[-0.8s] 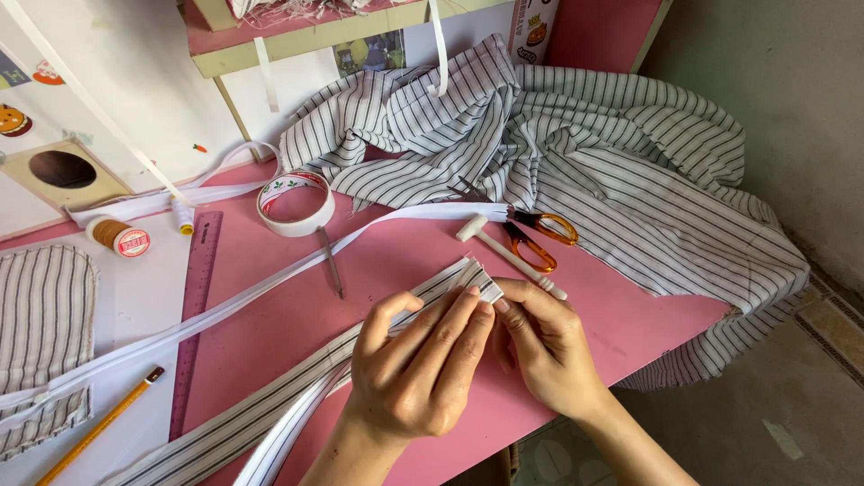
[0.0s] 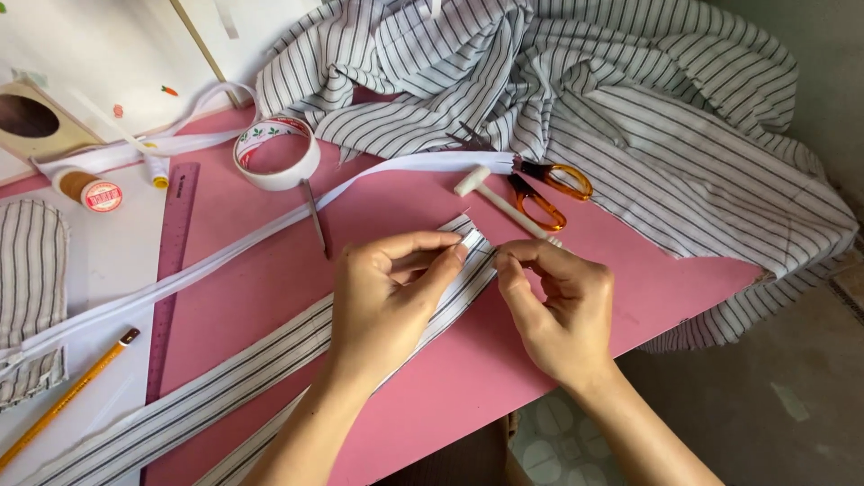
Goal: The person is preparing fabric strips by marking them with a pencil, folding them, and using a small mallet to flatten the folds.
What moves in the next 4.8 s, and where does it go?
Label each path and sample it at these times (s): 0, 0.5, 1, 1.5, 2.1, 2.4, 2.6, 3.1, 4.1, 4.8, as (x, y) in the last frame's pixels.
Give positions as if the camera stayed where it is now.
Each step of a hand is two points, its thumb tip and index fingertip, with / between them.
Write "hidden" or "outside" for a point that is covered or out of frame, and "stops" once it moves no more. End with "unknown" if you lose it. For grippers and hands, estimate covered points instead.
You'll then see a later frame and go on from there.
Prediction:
striped fabric strip with white backing: (455, 293) (453, 300) (456, 299) (455, 297) (456, 298) (456, 299) (455, 300) (452, 307) (450, 299) (438, 327)
left hand: (465, 254)/(467, 243) (466, 260)/(470, 251) (466, 262)/(471, 253) (464, 263)/(471, 255) (462, 262)/(470, 255) (461, 261)/(469, 254) (462, 257)/(469, 247) (467, 268)/(464, 253) (461, 257)/(462, 249) (473, 254)/(462, 285)
right hand: (508, 254)/(492, 264) (507, 251)/(492, 264) (507, 258)/(491, 272) (506, 258)/(492, 274) (506, 259)/(491, 275) (504, 260)/(490, 275) (503, 259)/(491, 274) (488, 263)/(478, 266) (497, 260)/(494, 265) (504, 281)/(499, 294)

